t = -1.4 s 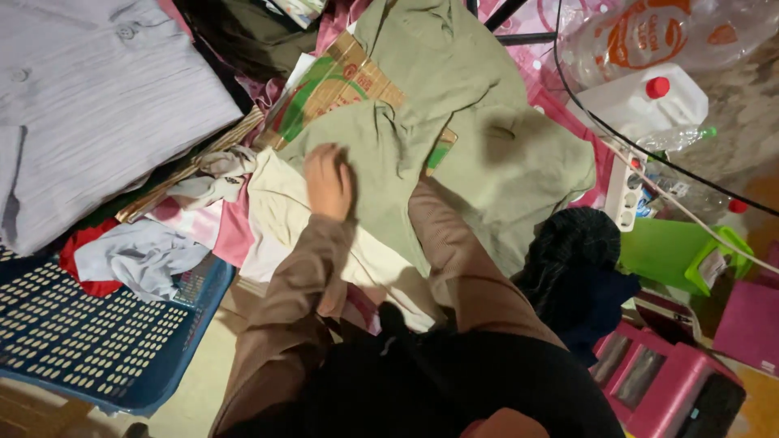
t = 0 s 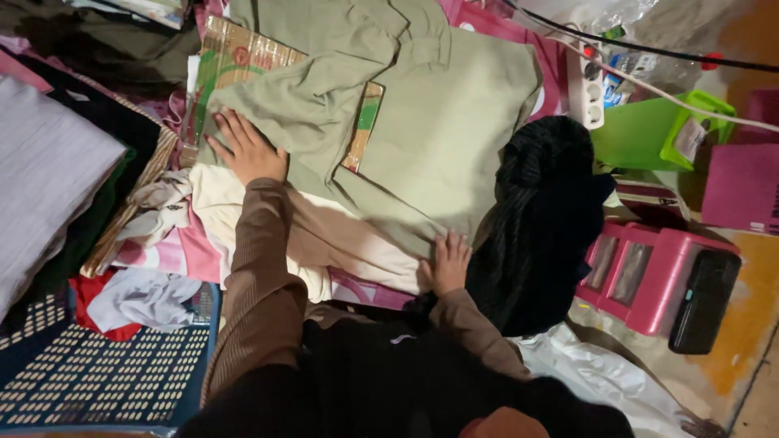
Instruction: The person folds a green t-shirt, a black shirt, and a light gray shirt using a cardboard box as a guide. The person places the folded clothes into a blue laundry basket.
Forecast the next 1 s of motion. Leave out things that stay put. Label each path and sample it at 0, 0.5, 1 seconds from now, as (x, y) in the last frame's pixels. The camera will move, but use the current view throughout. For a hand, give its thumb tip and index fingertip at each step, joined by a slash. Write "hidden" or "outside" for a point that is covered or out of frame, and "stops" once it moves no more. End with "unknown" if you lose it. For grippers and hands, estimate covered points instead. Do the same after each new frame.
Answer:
right hand: (428, 260)/(442, 234) (445, 265)/(465, 242) (443, 258)/(456, 243)

